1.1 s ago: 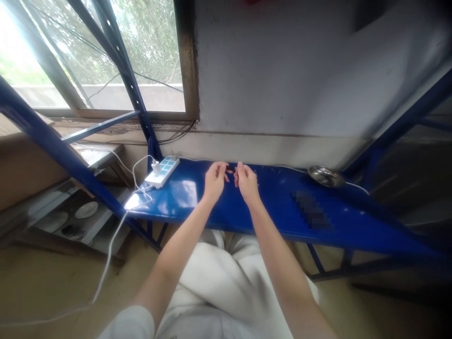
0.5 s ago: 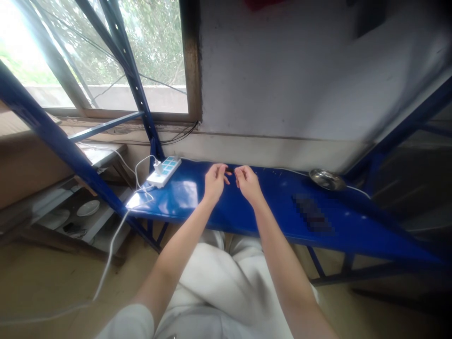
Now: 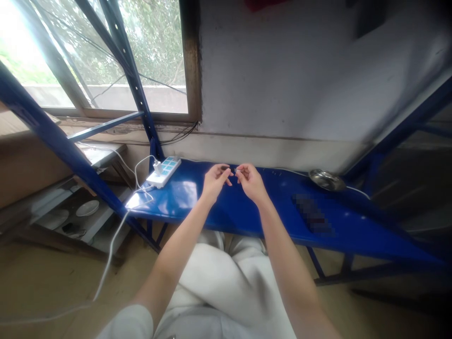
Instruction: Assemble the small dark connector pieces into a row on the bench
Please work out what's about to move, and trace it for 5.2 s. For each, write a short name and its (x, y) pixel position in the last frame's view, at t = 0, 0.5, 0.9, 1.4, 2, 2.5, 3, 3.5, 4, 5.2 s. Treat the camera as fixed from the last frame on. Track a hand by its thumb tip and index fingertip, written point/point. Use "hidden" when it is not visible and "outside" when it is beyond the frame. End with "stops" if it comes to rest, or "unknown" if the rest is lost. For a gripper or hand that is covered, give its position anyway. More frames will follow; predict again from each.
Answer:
small black connector piece: (224, 169) (224, 166) (233, 159) (246, 188) (250, 193) (250, 194) (250, 194) (250, 191) stops
small clear plastic piece: (235, 170) (235, 172) (253, 166) (257, 192) (257, 196) (256, 196) (256, 197) (256, 195) hidden (256, 190)
left hand: (230, 169)/(228, 168) (230, 168)/(228, 168) (238, 163)/(234, 164) (251, 191)/(247, 191) (251, 194)/(248, 196) (251, 196)/(245, 194) (248, 197)/(251, 190) (244, 191)/(245, 189) (237, 183)/(238, 180) (220, 181)/(219, 182)
right hand: (236, 171)/(238, 171) (237, 175)/(236, 174) (253, 172)/(254, 172) (260, 193)/(261, 193) (257, 198)/(257, 198) (256, 198)/(257, 199) (256, 198)/(257, 199) (256, 198)/(256, 199) (245, 190)/(246, 194) (234, 189)/(233, 188)

